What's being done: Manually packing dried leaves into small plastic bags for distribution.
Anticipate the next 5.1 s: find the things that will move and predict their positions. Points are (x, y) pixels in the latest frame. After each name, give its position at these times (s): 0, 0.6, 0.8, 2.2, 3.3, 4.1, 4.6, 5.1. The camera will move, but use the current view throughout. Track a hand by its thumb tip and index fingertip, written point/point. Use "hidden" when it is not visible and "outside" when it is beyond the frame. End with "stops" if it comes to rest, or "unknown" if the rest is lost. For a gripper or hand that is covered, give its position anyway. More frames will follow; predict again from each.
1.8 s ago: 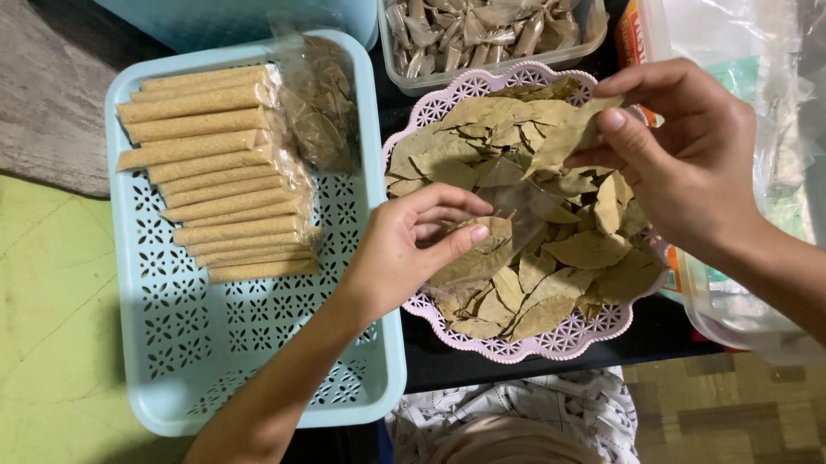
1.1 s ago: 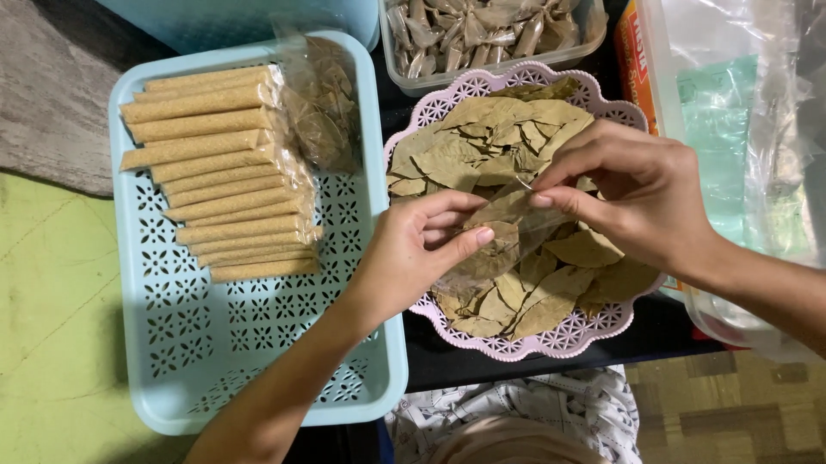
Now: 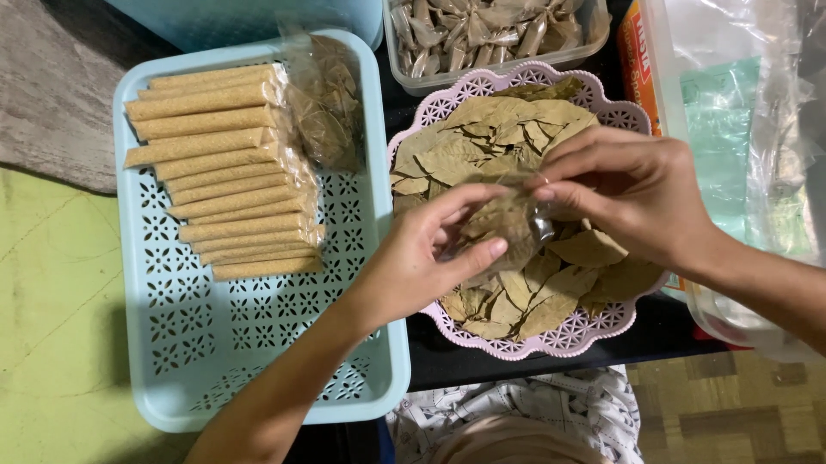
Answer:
small clear plastic bag of dried leaves: (501, 232) (507, 228) (510, 226) (505, 234) (459, 179) stops
left hand: (498, 254)/(509, 203) (488, 255)/(494, 180) (495, 258)/(496, 178) (492, 256)/(498, 204) (449, 205)/(451, 179) (452, 206)/(453, 175) (449, 202)/(448, 170) (450, 208)/(449, 181)
right hand: (540, 195)/(539, 183) (544, 199)/(542, 179) (551, 186)/(557, 169) (539, 207)/(511, 190) (555, 184)/(515, 164) (523, 182)/(507, 126) (583, 139)/(553, 150) (564, 197)/(541, 161)

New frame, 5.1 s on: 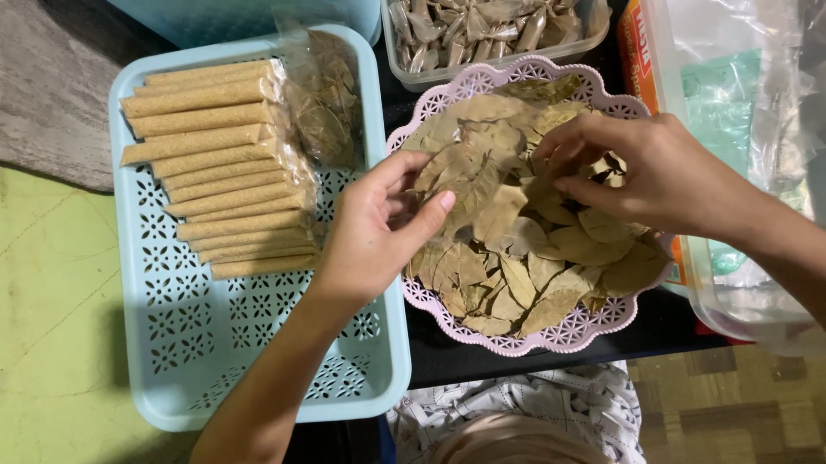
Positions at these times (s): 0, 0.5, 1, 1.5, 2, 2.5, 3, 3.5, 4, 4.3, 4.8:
small clear plastic bag of dried leaves: (465, 177) (472, 203) (495, 205) (499, 219) (502, 214) (503, 215) (508, 217) (518, 226) (501, 224) (493, 219) (465, 184)
long dried bay leaf: hidden (550, 152) (636, 76) (557, 148) (542, 164) (535, 182) (522, 200) hidden hidden hidden hidden
left hand: (452, 203)/(450, 175) (465, 225)/(468, 194) (472, 240)/(475, 209) (478, 247)/(484, 205) (481, 242)/(481, 195) (484, 239)/(486, 195) (486, 243)/(500, 212) (488, 248)/(490, 202) (488, 239)/(498, 201) (486, 233)/(490, 211) (458, 204)/(451, 174)
right hand: (566, 192)/(542, 155) (574, 156)/(563, 149) (614, 102)/(675, 15) (582, 145)/(599, 107) (596, 130)/(580, 106) (576, 159)/(585, 133) (554, 180)/(556, 169) (562, 166)/(569, 157) (549, 189)/(524, 163) (569, 164)/(534, 151) (570, 149)/(552, 138)

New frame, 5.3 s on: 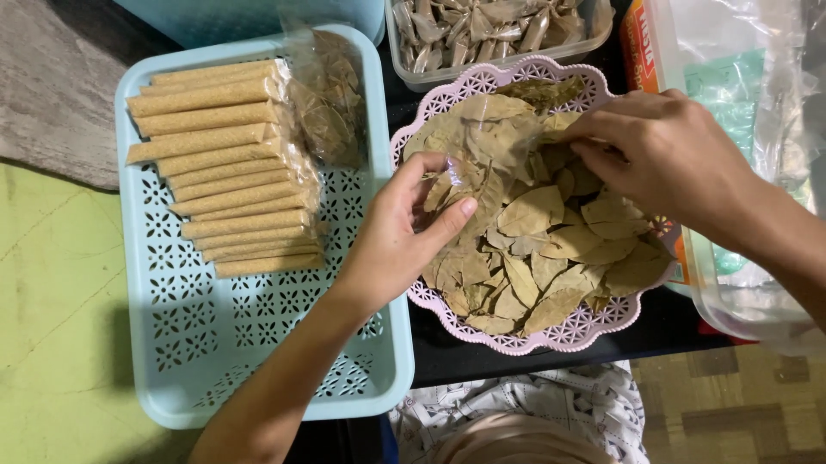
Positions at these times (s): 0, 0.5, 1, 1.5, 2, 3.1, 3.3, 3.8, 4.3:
small clear plastic bag of dried leaves: (465, 178) (469, 182) (470, 183) (466, 178) (463, 181) (505, 222) stops
broad dried bay leaf: (558, 128) (573, 144) (545, 183) hidden hidden hidden hidden hidden hidden
dried bay leaf: hidden hidden hidden hidden (542, 160) (540, 177) (526, 192) hidden hidden
left hand: (470, 205)/(456, 164) (469, 204)/(456, 164) (469, 205)/(458, 167) (464, 198)/(456, 162) (463, 200)/(458, 170) (494, 249)/(498, 203) (494, 247)/(498, 203) (494, 239)/(505, 206) (496, 232)/(500, 205)
right hand: (582, 146)/(565, 133) (593, 133)/(592, 109) (564, 180)/(536, 147) (532, 260)/(505, 226) (568, 159)/(554, 147) (568, 178)/(586, 150) (559, 186)/(575, 162) (578, 175)/(530, 148) (555, 205)/(539, 164)

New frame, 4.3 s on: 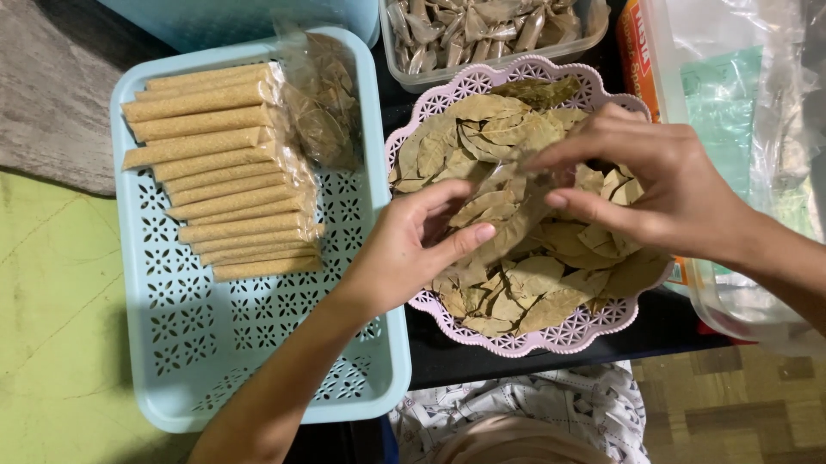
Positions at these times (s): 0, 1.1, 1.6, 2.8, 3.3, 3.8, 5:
small clear plastic bag of dried leaves: (496, 219) (499, 221) (498, 224) (464, 186) (501, 217) (502, 218) (504, 224)
long dried bay leaf: hidden hidden hidden hidden (597, 116) (539, 186) (531, 195)
left hand: (490, 234)/(495, 206) (488, 242)/(493, 208) (492, 244)/(496, 220) (458, 208)/(456, 181) (485, 245)/(492, 215) (485, 241)/(485, 196) (489, 243)/(488, 196)
right hand: (550, 206)/(533, 165) (554, 186)/(542, 176) (547, 212)/(534, 180) (543, 194)/(542, 176) (620, 96)/(670, 46) (558, 173)/(574, 152) (563, 172)/(573, 159)

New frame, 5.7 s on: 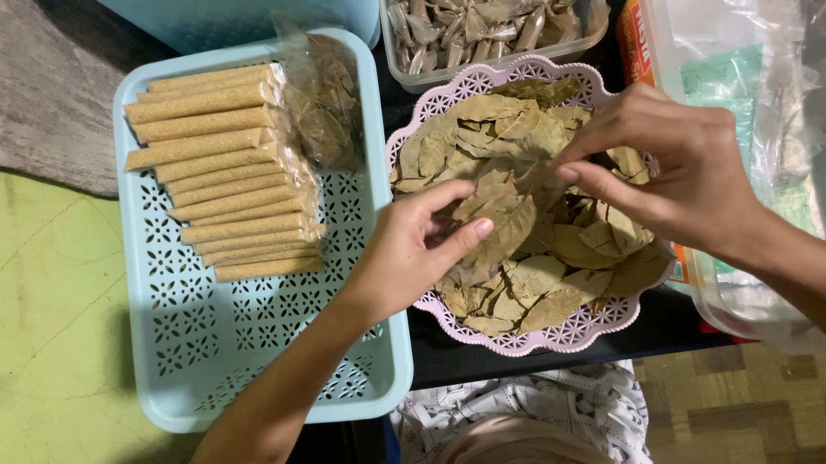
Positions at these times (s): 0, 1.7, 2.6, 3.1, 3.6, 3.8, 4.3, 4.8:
small clear plastic bag of dried leaves: (501, 217) (351, 106) (321, 129) (320, 131) (331, 130) stops
left hand: (483, 226)/(477, 184) (510, 250)/(519, 239) (510, 260)/(522, 247) (507, 256)/(519, 251) (493, 242)/(501, 226) (481, 230)/(498, 214) (476, 224)/(491, 209) (477, 222)/(490, 208)
right hand: (558, 176)/(560, 163) (399, 51)/(398, 39) (329, 104)/(345, 84) (340, 171)/(343, 153) (519, 168)/(514, 188) (614, 195)/(543, 202) (717, 21)/(717, 5) (686, 36)/(691, 31)

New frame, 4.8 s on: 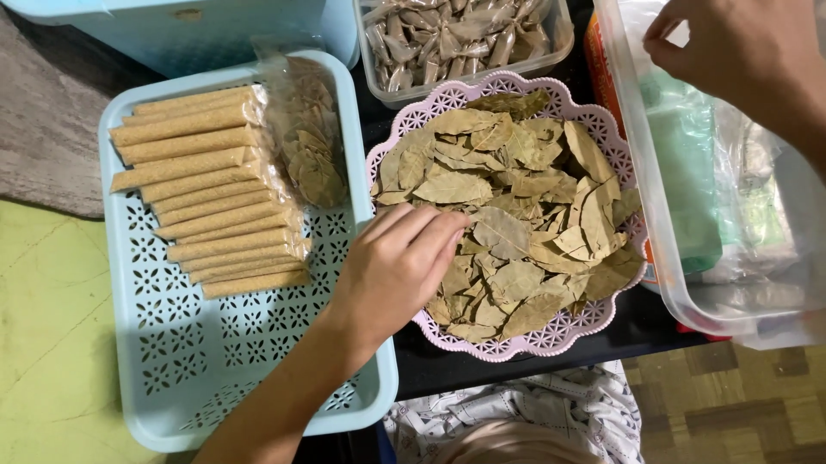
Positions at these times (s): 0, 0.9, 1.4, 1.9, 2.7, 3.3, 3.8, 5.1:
small empty clear plastic bag: hidden (445, 237) (431, 239) (459, 240) (467, 240) (454, 236) (466, 237) (463, 249)
small dried bay leaf: hidden hidden hidden hidden hidden hidden (527, 155) (486, 228)
left hand: (453, 231)/(464, 217) (413, 204)/(482, 225) (436, 216)/(451, 186) (467, 265)/(489, 243) (463, 253)/(475, 241) (460, 253)/(458, 240) (463, 262)/(466, 246) (460, 250)/(467, 235)
right hand: (650, 46)/(655, 41) (487, 240)/(484, 231) (515, 194)/(505, 193) (505, 214)/(480, 183) (512, 218)/(493, 177) (515, 243)/(509, 185) (546, 149)/(523, 142) (513, 216)/(510, 203)

